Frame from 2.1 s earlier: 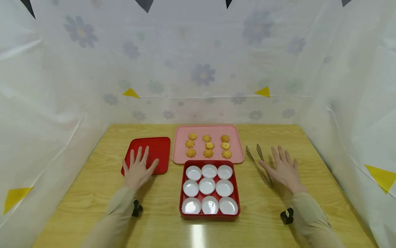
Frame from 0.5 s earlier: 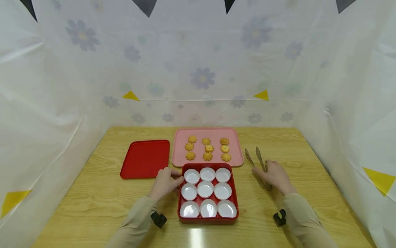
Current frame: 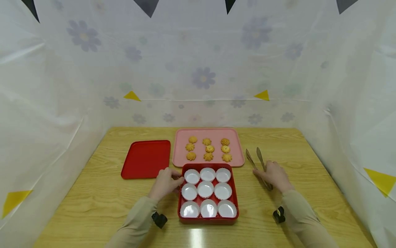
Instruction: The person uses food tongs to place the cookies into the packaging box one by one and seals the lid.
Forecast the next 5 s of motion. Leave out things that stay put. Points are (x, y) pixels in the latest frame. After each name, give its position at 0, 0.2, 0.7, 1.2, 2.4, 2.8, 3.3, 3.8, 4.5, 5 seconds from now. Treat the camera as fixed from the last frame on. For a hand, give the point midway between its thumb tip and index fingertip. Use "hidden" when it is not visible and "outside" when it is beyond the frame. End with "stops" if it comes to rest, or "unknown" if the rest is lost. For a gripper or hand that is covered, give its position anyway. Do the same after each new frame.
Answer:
metal food tongs: (260, 167) (261, 167) (260, 166) (260, 164) (249, 161) (243, 161) (240, 159) stops
right hand: (261, 173) (262, 173) (263, 173) (264, 171) (253, 165) (247, 167) (245, 165) (244, 164) stops

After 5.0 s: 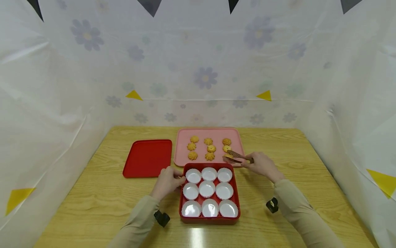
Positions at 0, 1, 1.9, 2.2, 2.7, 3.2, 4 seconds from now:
metal food tongs: (239, 158) (240, 154) (220, 162) (215, 169) (209, 172) stops
star-shaped golden cookie: (228, 156) (226, 150) (206, 161) (200, 168) (196, 174) (194, 175) (194, 179)
right hand: (244, 162) (244, 160) (227, 169) (221, 175) (215, 176) (216, 180) (217, 180)

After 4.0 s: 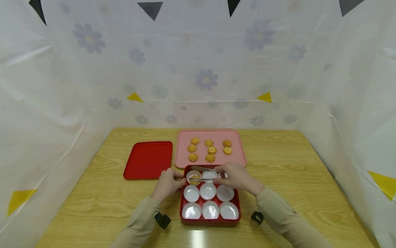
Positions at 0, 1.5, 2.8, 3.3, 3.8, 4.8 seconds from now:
metal food tongs: (209, 174) (239, 155) stops
right hand: (217, 181) (242, 160) stops

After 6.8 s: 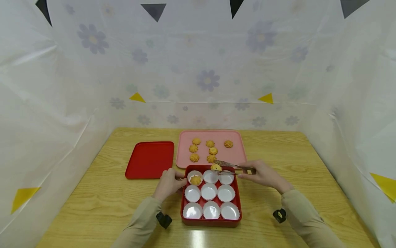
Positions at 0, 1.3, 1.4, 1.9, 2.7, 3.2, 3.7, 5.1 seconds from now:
metal food tongs: (234, 169) (224, 173) (224, 173) (224, 174) (229, 168) (233, 161) (236, 155) (239, 145)
pale round cookie: (216, 167) (212, 175) (211, 175) (210, 178) stops
right hand: (239, 174) (232, 179) (231, 178) (232, 180) (233, 173) (237, 166) (241, 159) (242, 149)

